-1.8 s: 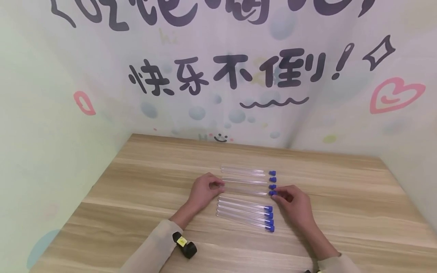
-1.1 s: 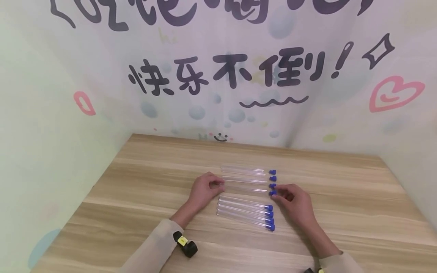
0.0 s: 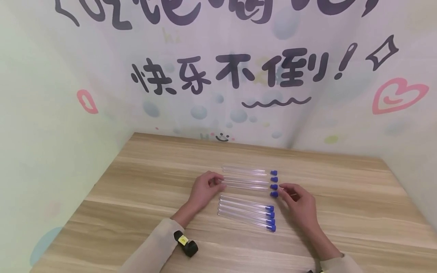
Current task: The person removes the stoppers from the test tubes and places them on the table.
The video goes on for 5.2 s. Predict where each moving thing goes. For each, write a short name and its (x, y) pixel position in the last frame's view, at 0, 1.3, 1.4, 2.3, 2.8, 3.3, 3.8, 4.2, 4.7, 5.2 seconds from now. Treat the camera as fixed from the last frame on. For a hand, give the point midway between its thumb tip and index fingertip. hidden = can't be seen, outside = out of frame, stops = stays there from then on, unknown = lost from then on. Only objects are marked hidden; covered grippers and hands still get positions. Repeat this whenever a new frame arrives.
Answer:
blue stopper: (270, 209) (270, 209) (270, 209) (272, 204) (273, 201) stops
left hand: (224, 182) (222, 192) (222, 193) (224, 195) (225, 194) (225, 193) (226, 193) (227, 196) stops
right hand: (279, 188) (272, 203) stops

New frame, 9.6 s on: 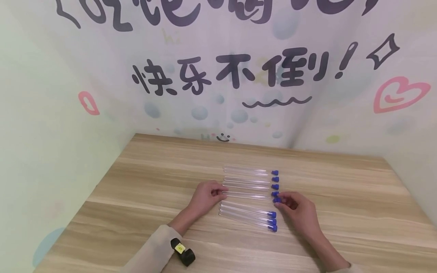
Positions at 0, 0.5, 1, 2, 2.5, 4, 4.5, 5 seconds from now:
blue stopper: (272, 215) (272, 215) (272, 215) (274, 211) (278, 205) (279, 207) stops
left hand: (227, 193) (226, 192) (224, 198) (226, 203) (228, 200) (230, 209) (229, 209) (228, 206)
right hand: (276, 200) (279, 197) (277, 208) stops

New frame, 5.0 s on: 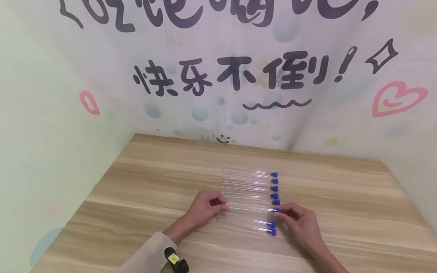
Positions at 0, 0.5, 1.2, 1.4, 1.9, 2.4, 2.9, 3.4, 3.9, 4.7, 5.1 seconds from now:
right hand: (274, 211) (274, 211) (275, 211) (275, 211) (275, 210) (275, 210) (275, 210) (274, 210) (277, 207) (274, 221) (273, 223)

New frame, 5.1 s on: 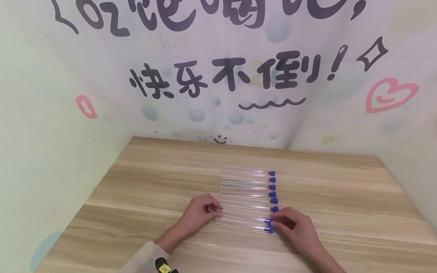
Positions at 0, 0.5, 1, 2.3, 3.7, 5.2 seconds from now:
blue stopper: (269, 221) (269, 221) (271, 217) stops

